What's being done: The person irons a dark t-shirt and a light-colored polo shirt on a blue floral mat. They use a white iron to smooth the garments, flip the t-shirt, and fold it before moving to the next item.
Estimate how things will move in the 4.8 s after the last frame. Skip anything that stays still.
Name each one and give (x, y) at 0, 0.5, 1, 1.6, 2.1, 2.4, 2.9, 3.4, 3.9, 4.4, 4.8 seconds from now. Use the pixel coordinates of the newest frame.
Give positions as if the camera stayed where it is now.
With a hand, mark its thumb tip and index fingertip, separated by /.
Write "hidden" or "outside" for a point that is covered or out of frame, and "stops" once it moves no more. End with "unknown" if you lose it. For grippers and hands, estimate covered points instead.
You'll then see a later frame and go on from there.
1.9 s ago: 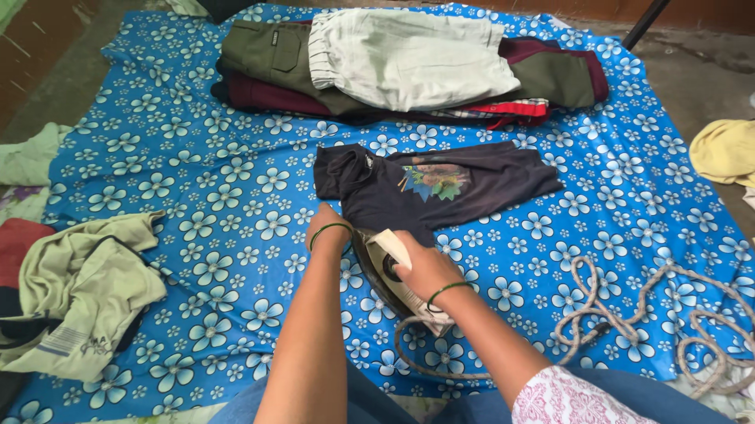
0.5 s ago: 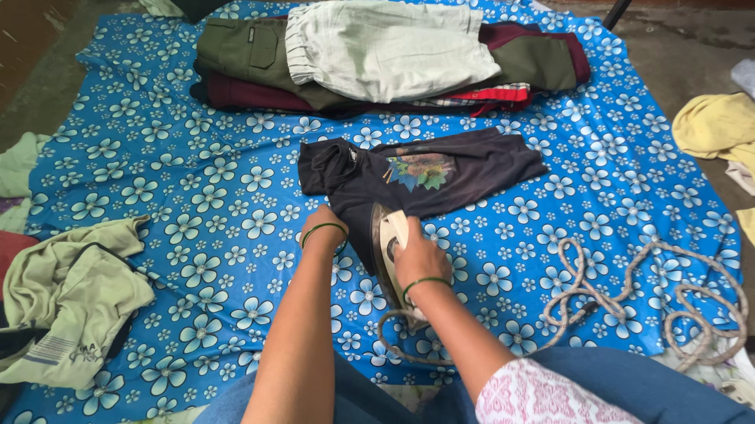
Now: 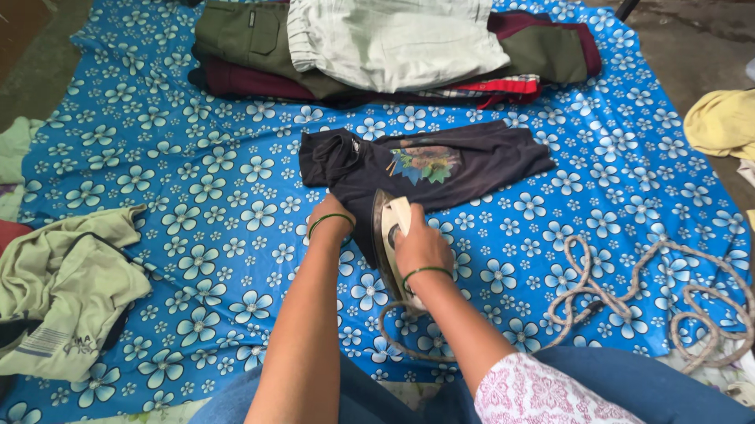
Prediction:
white clothes iron: (393, 245) (387, 248) (378, 216) (385, 251) (450, 234) (452, 231) (439, 232) (405, 206) (363, 217) (355, 222) (323, 208)
dark printed t-shirt: (419, 172) (418, 170) (425, 164) (418, 164) (413, 172) (403, 184) (397, 184) (448, 169) (435, 189) (439, 198) (433, 197)
left hand: (343, 219)/(333, 205) (344, 217)/(334, 202) (348, 214)/(334, 211) (349, 211)/(332, 206) (386, 240)/(369, 234) (425, 306)/(427, 306) (339, 216)/(340, 204) (320, 185)/(315, 182) (311, 179)/(305, 171) (307, 181)/(290, 178) (285, 177)/(278, 174)
right hand: (400, 235)/(414, 209) (391, 235)/(406, 209) (380, 203)/(395, 175) (386, 237)/(397, 208) (455, 223)/(465, 195) (460, 220)/(466, 193) (445, 221)/(454, 192) (404, 191)/(411, 153) (359, 200)/(361, 170) (346, 205)/(352, 177) (318, 192)/(326, 166)

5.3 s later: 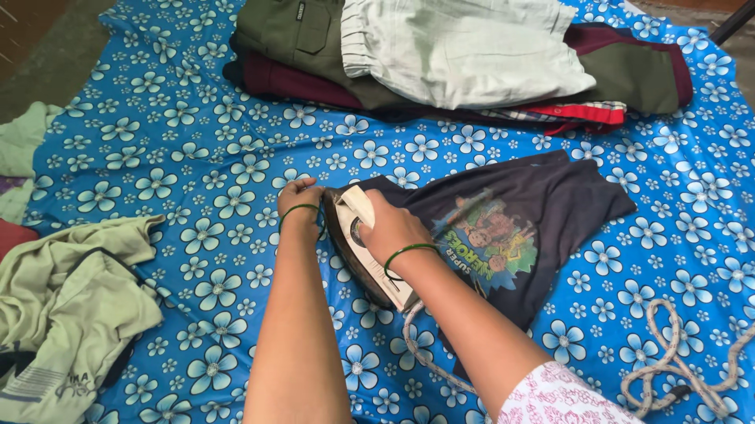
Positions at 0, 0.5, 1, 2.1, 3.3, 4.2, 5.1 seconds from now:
white clothes iron: (366, 245) (365, 253) (390, 253) (367, 277) (405, 278) (596, 310) (671, 397)
dark printed t-shirt: (490, 236) (489, 235) (488, 236) (484, 239) (487, 231) (493, 241) (556, 220)
left hand: (321, 188)/(314, 180) (315, 194)/(308, 176) (339, 203)/(329, 188) (312, 181)/(315, 175) (326, 190)/(319, 185) (380, 217)/(367, 222) (507, 58)/(498, 63)
right hand: (364, 227)/(370, 201) (361, 233)/(372, 206) (386, 231)/(413, 213) (362, 264)/(377, 236) (390, 254)/(397, 233) (597, 289)/(605, 282) (564, 241)/(584, 204)

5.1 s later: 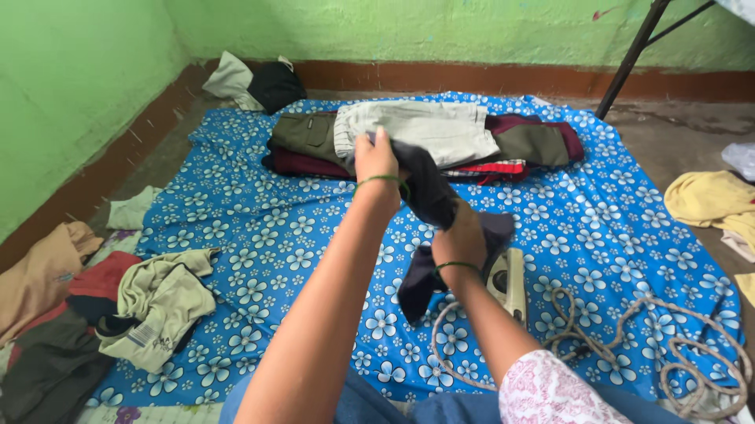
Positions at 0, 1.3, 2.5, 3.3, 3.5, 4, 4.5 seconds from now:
dark printed t-shirt: (434, 212) (407, 207) (408, 200) (403, 222) (395, 203) (421, 142) (409, 221)
left hand: (380, 127)/(382, 130) (296, 44)/(297, 58) (417, 202)/(419, 161) (310, 169)/(319, 158) (280, 162)/(286, 149) (279, 72)/(285, 66) (312, 204)/(319, 198)
right hand: (445, 227)/(453, 203) (490, 99)/(482, 107) (430, 111)/(429, 115) (521, 126)/(516, 134) (544, 129)/(539, 134) (575, 52)/(578, 52) (482, 221)/(484, 226)

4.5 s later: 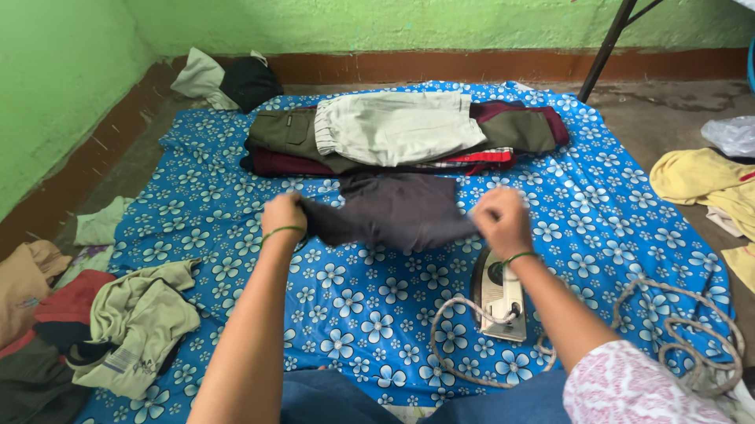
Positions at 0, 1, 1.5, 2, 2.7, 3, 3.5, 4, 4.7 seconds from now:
white clothes iron: (499, 297) (499, 297) (497, 285) (511, 268) (442, 220) (392, 260) (380, 251) (402, 251) (419, 234)
dark printed t-shirt: (399, 214) (385, 252) (385, 253) (387, 253) (379, 263) (369, 251) (369, 251) (369, 251) (373, 256)
left hand: (296, 204)/(303, 197) (324, 273)/(310, 259) (332, 268)/(318, 248) (328, 268)/(319, 240) (335, 271)/(322, 247) (340, 277)/(327, 252) (341, 295)/(332, 250) (341, 298)/(333, 248) (302, 251)/(299, 263)
right hand: (476, 210)/(478, 216) (451, 241)/(455, 234) (495, 265)/(526, 237) (506, 246)/(526, 213) (456, 190)/(456, 147) (393, 242)/(406, 209) (386, 237)/(403, 208) (408, 235)/(430, 206) (426, 219)/(445, 190)

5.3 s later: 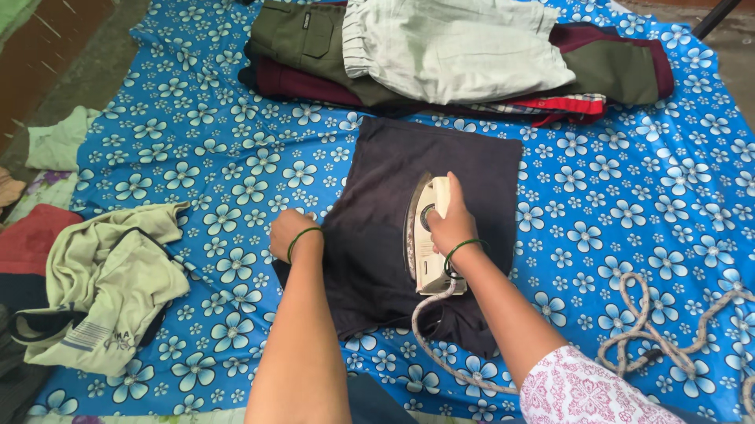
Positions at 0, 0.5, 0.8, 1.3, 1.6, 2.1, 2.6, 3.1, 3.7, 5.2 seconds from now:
white clothes iron: (431, 233) (418, 244) (415, 207) (398, 235) (388, 228) (377, 234) (364, 234) (345, 261) (438, 253) (473, 251)
dark printed t-shirt: (401, 230) (395, 226) (391, 230) (438, 218) (436, 213) (423, 221) stops
left hand: (311, 215)/(301, 224) (327, 224)/(313, 227) (331, 217)/(315, 225) (323, 221)/(317, 224) (322, 219)/(319, 220) (340, 252)/(308, 239) (304, 232)/(294, 231) (295, 189)/(300, 207) (396, 257)/(384, 211) (411, 262)/(389, 207)
right hand: (432, 213)/(453, 171) (419, 227)/(437, 184) (417, 186)/(436, 146) (399, 216)/(416, 172) (385, 208)/(400, 165) (375, 215)/(390, 174) (359, 209)/(378, 168) (338, 238)/(361, 193) (440, 231)/(470, 190) (475, 234)/(495, 193)

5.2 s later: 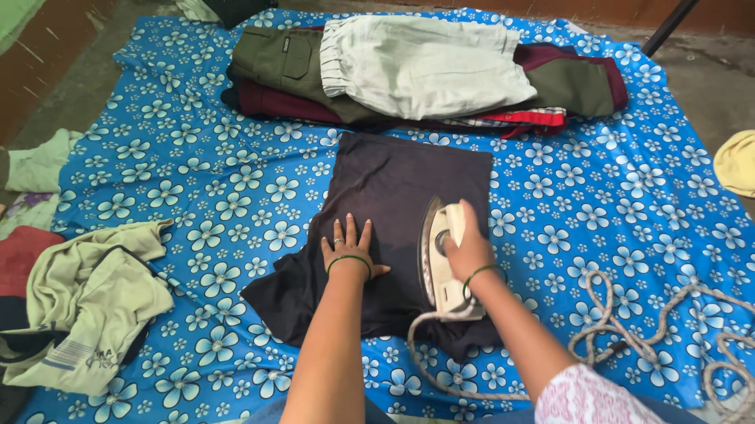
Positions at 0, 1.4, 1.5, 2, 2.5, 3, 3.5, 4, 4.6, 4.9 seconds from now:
white clothes iron: (448, 259) (441, 211) (439, 212) (436, 210) (371, 195) (346, 215) (338, 195) (317, 212) (343, 221) (381, 184)
dark printed t-shirt: (399, 236) (395, 218) (395, 218) (387, 217) (339, 222) (360, 186) stops
left hand: (391, 272)/(368, 220) (351, 152)/(347, 153) (350, 145)/(347, 151) (326, 184)/(302, 184) (309, 212)/(302, 214) (302, 192)/(299, 212) (291, 179)/(295, 203) (290, 175)/(298, 203) (320, 161)/(315, 170) (365, 186)/(360, 162)
right hand: (450, 242)/(466, 202) (442, 191)/(461, 155) (441, 192)/(460, 155) (438, 191)/(456, 155) (370, 170)/(389, 137) (342, 196)/(356, 159) (332, 171)/(349, 135) (311, 189)/(332, 152) (338, 198)/(357, 160) (379, 159)/(397, 125)

